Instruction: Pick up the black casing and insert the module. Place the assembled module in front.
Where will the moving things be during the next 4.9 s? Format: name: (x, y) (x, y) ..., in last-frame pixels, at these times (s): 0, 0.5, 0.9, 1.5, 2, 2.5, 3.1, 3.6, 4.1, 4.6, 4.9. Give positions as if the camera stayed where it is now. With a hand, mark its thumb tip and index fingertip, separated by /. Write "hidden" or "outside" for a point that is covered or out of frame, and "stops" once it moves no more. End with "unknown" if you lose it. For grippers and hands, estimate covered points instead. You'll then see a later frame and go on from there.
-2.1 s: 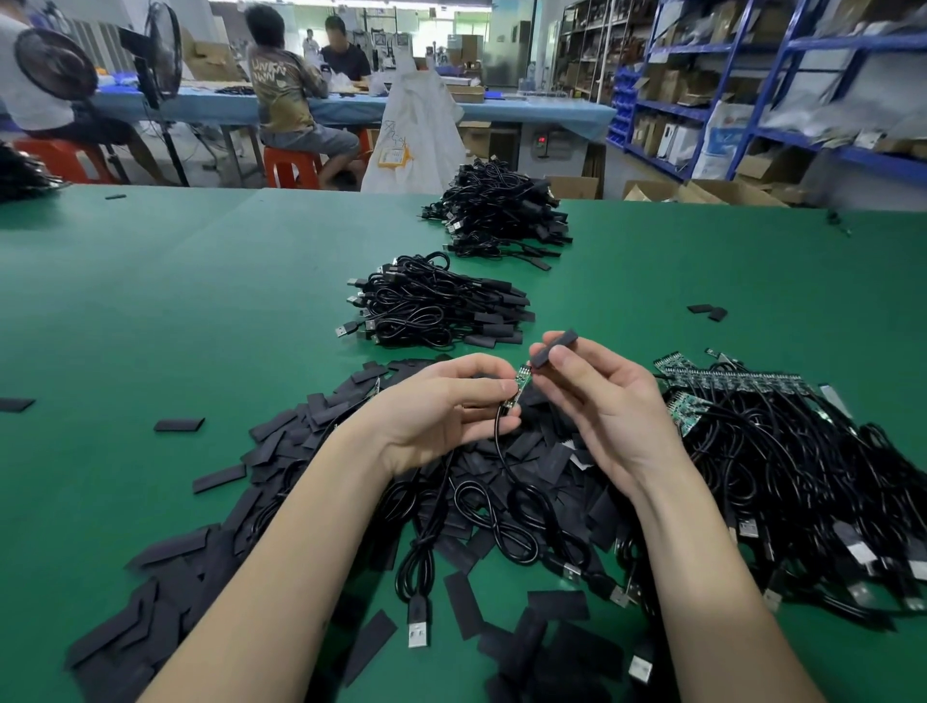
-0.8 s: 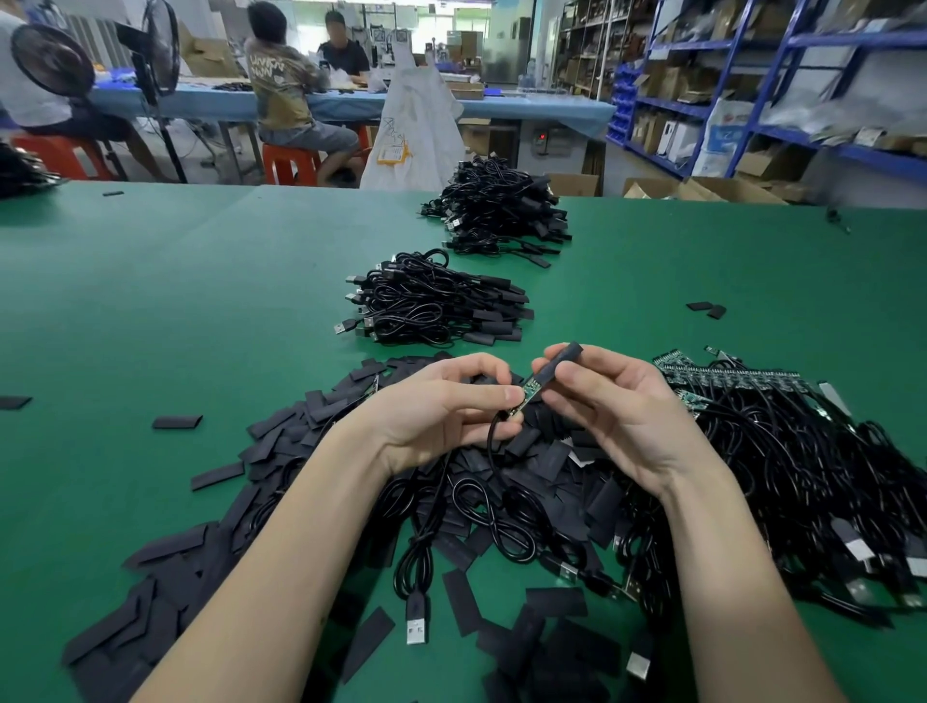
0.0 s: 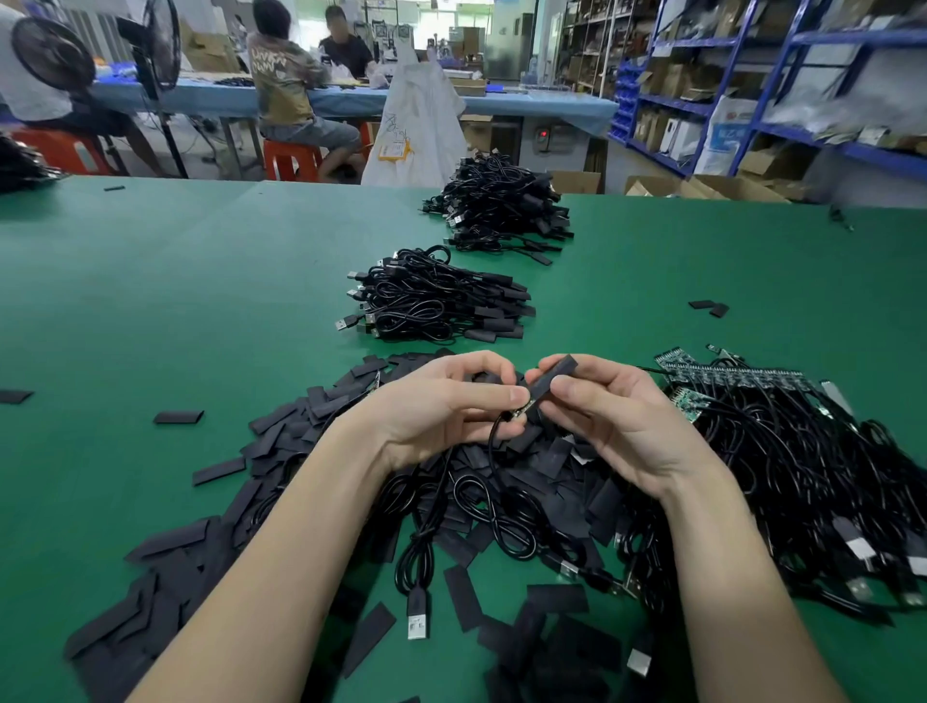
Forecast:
black USB cable with module: (516, 493) (528, 462) (519, 456) (518, 450) (514, 448) (521, 450) (522, 447) (524, 385) (418, 226) hidden hidden
flat black casing: (552, 377) (578, 347) (563, 346) (562, 344) (560, 347) (552, 338) (547, 335) (591, 317) hidden hidden hidden
left hand: (529, 401)/(516, 383) (535, 384)/(526, 371) (534, 373)/(531, 360) (533, 374)/(531, 357) (533, 369)/(532, 357) (533, 368)/(526, 360) (530, 360)/(520, 358) (534, 330)/(547, 345) (472, 229)/(476, 232) (466, 278)/(469, 280) (448, 349)/(452, 347)
right hand: (555, 386)/(539, 365) (581, 349)/(570, 341) (565, 348)/(553, 342) (559, 352)/(550, 336) (554, 354)/(546, 340) (552, 335)/(552, 305) (540, 337)/(548, 311) (601, 316)/(605, 309) (547, 357)/(534, 356) (467, 387)/(469, 404) (450, 395)/(454, 401)

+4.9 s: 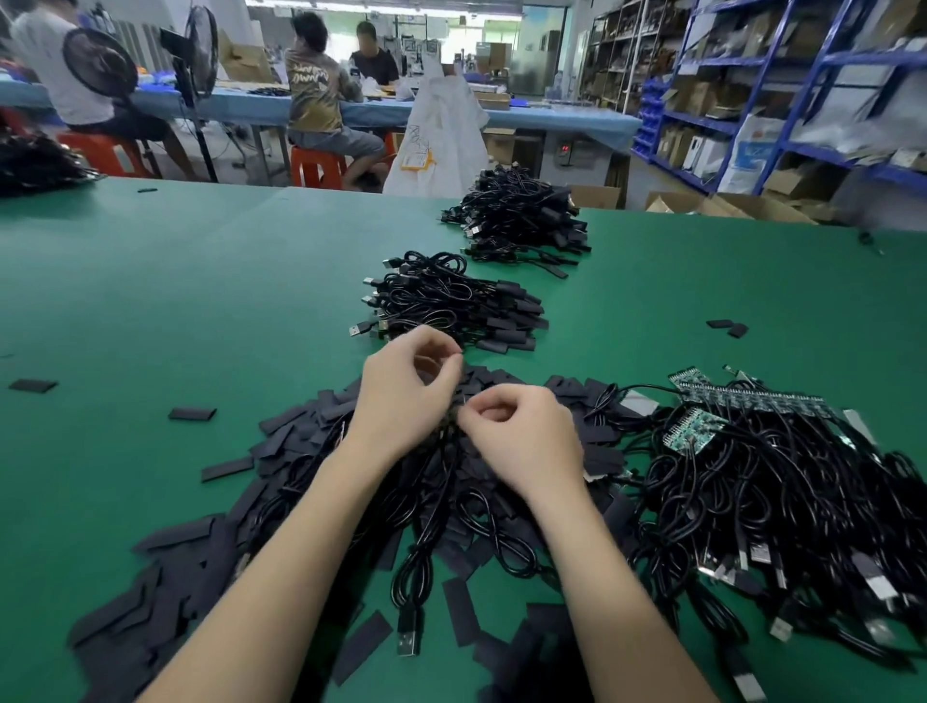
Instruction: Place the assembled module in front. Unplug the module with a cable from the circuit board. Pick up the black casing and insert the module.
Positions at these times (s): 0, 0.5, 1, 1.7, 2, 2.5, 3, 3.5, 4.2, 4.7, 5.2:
black USB cable with module: (420, 554) (428, 535) (423, 550) (448, 516) (431, 512) (431, 516) (430, 521) (430, 528) (419, 540) (426, 537) (447, 504)
flat black casing: hidden hidden hidden hidden hidden hidden (496, 418) (537, 362) (528, 379) (534, 380) (543, 368)
left hand: (457, 359)/(461, 357) (471, 381)/(471, 375) (472, 393)/(477, 388) (496, 381)/(490, 380) (452, 382)/(448, 378) (461, 386)/(457, 384) (468, 395)/(465, 389) (492, 399)/(490, 389) (503, 422)/(504, 412) (510, 419)/(507, 406) (511, 417)/(500, 394)
right hand: (456, 406)/(460, 412) (463, 394)/(466, 394) (472, 404)/(469, 398) (522, 383)/(516, 385) (528, 386)/(514, 386) (502, 410)/(492, 407) (492, 420)/(500, 411) (526, 373)/(530, 357) (529, 377)/(522, 365) (536, 382)/(533, 363) (543, 366)/(543, 354)

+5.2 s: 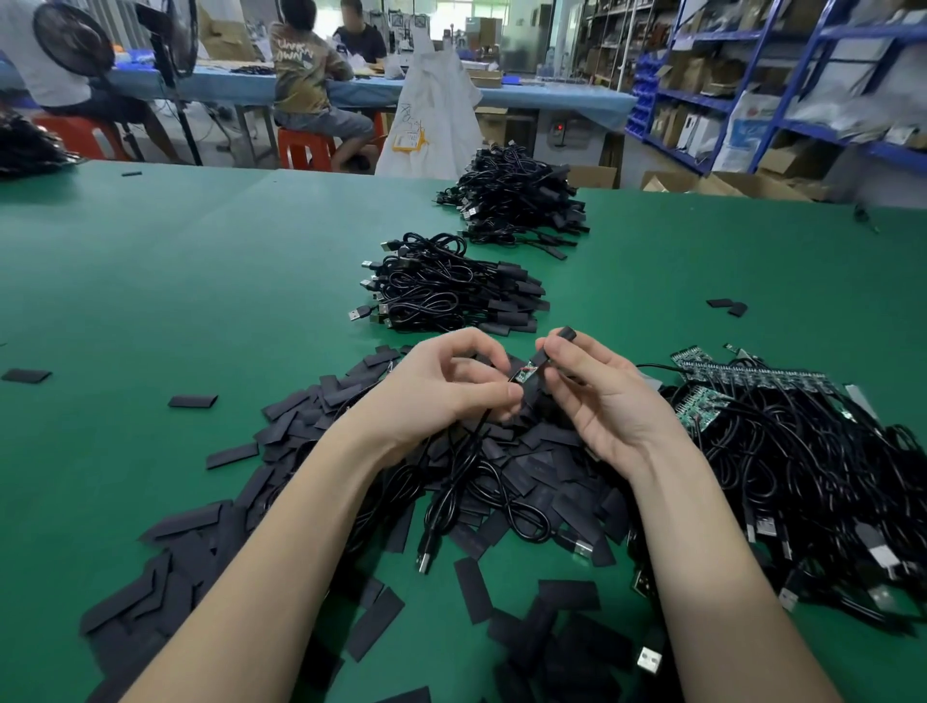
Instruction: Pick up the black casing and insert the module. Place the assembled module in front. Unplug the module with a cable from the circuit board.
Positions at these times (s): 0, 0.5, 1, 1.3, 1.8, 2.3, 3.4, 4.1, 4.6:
black USB cable with module: (455, 486) (452, 463) (454, 457) (453, 455) (448, 454) (428, 445) (406, 283) hidden hidden
flat black casing: (550, 348) (547, 343) (533, 347) (526, 343) (524, 341) (535, 307) hidden hidden hidden
black USB cable with module: (397, 486) (397, 486) (397, 486) (397, 486) (397, 486) (397, 486) (397, 486) (397, 486) (422, 472)
left hand: (518, 398)/(507, 375) (522, 375)/(516, 362) (520, 377)/(511, 361) (512, 373)/(501, 362) (515, 368)/(499, 358) (504, 336)/(504, 344) (496, 267)/(493, 258) (439, 344)/(451, 346) (477, 347)/(480, 352)
right hand: (550, 345)/(550, 334) (546, 338)/(542, 333) (531, 343)/(521, 338) (531, 330)/(533, 310) (527, 331)/(524, 314) (577, 298)/(564, 297) (562, 334)/(542, 341) (456, 404)/(435, 403) (480, 352)/(480, 349)

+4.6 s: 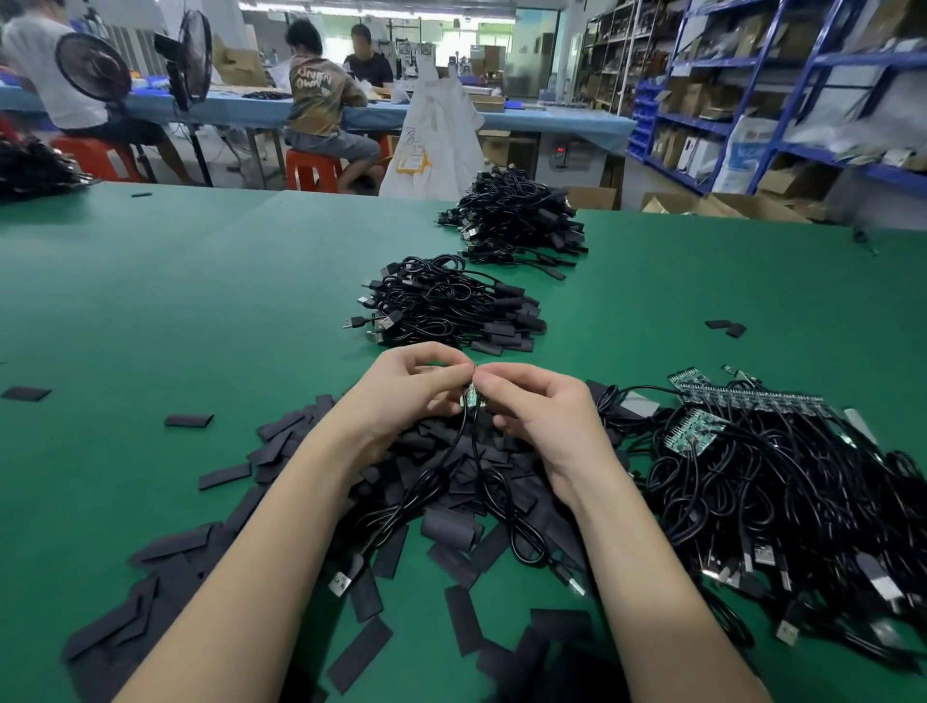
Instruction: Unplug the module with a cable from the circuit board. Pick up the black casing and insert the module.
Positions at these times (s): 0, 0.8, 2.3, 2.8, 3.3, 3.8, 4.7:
black USB cable with module: (505, 512) (521, 504) (466, 491) (477, 503) (477, 504) (473, 507) (479, 515)
black USB cable with module: (414, 496) (418, 512) (383, 514) stops
left hand: (472, 369)/(474, 374) (474, 387)/(472, 385) (455, 397)/(458, 394) (466, 403)/(466, 399) (464, 404)/(464, 400) (464, 405)/(464, 400) (475, 405)/(476, 402)
right hand: (475, 374)/(474, 371) (510, 369)/(506, 361) (492, 403)/(500, 403) (475, 422)/(484, 398) (494, 411)/(482, 409) (475, 428)/(478, 426) (478, 430)/(490, 418)

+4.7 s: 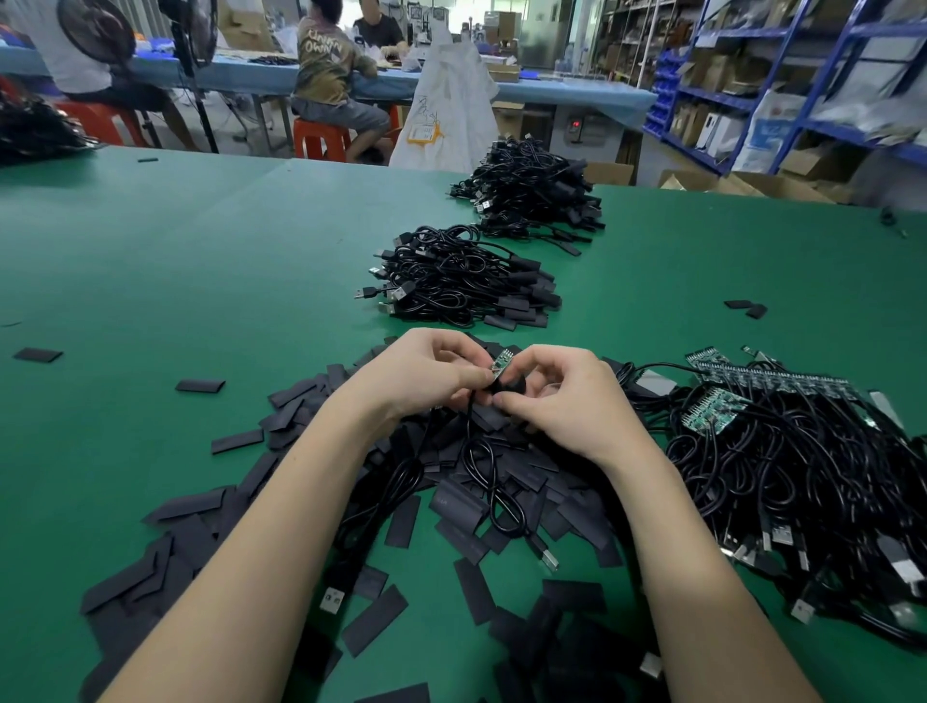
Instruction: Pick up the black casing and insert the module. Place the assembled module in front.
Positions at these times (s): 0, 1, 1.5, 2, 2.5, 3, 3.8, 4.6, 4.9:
black USB cable with module: (491, 486) (494, 482) (504, 486) (502, 496) (507, 478) (507, 457) (512, 457) (461, 245) (452, 270)
flat black casing: (510, 386) (539, 328) (560, 324) (556, 340) (551, 338) (539, 336) (533, 332) hidden hidden
left hand: (490, 377)/(490, 373) (504, 373)/(507, 365) (519, 377)/(522, 364) (520, 389)/(526, 376) (525, 373)/(522, 357) (520, 360)/(513, 350) (515, 362)/(515, 362) (507, 184)/(509, 194) (467, 248)/(471, 238)
right hand: (492, 401)/(505, 390) (525, 337)/(530, 303) (562, 328)/(554, 315) (559, 341)/(546, 330) (549, 344)/(541, 332) (538, 334)/(530, 333) (528, 329)/(531, 301) (571, 324)/(559, 323) (561, 331)/(546, 331)

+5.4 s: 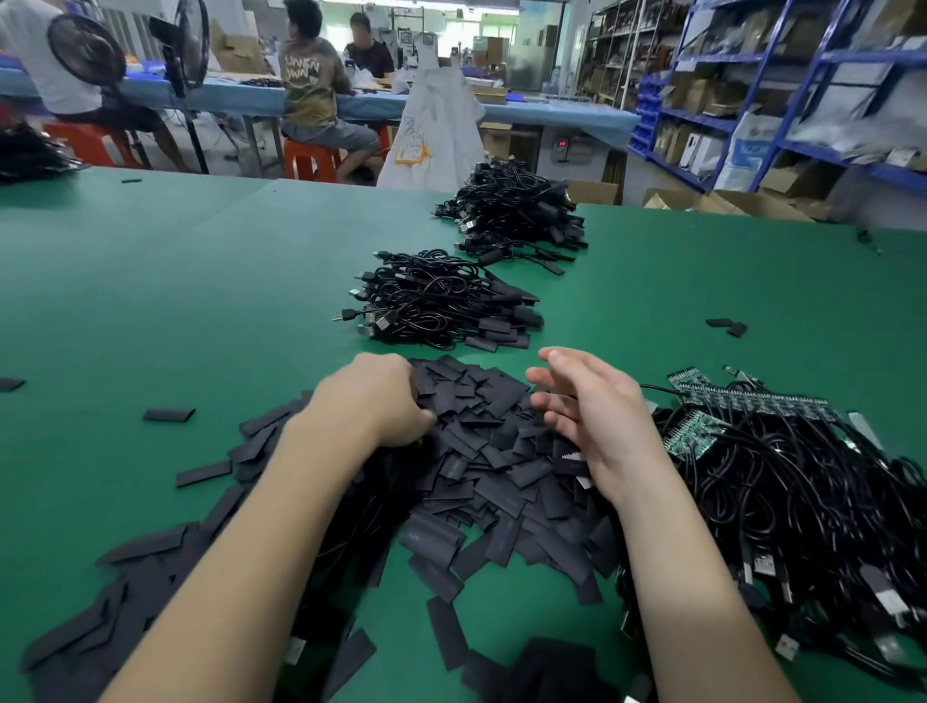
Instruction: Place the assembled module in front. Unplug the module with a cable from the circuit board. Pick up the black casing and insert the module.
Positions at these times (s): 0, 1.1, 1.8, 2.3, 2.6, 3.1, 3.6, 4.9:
black USB cable with module: (369, 507) (357, 491) (359, 498) (357, 501) (357, 502) (371, 499) (382, 494) (385, 484)
flat black casing: hidden hidden hidden (477, 420) (476, 408) (524, 358) stops
left hand: (435, 411)/(406, 402) (432, 376)/(426, 367) (441, 383)/(435, 374) (449, 389)/(443, 377) (459, 395)/(451, 381) (489, 405)/(482, 380) (493, 396)/(485, 377) (499, 392)/(492, 374)
right hand: (551, 353)/(536, 352) (473, 409)/(466, 389) (464, 428)/(474, 418) (461, 429)/(468, 410) (465, 420)/(475, 402) (515, 366)/(527, 347) (521, 359)/(529, 343) (522, 357)/(530, 344)

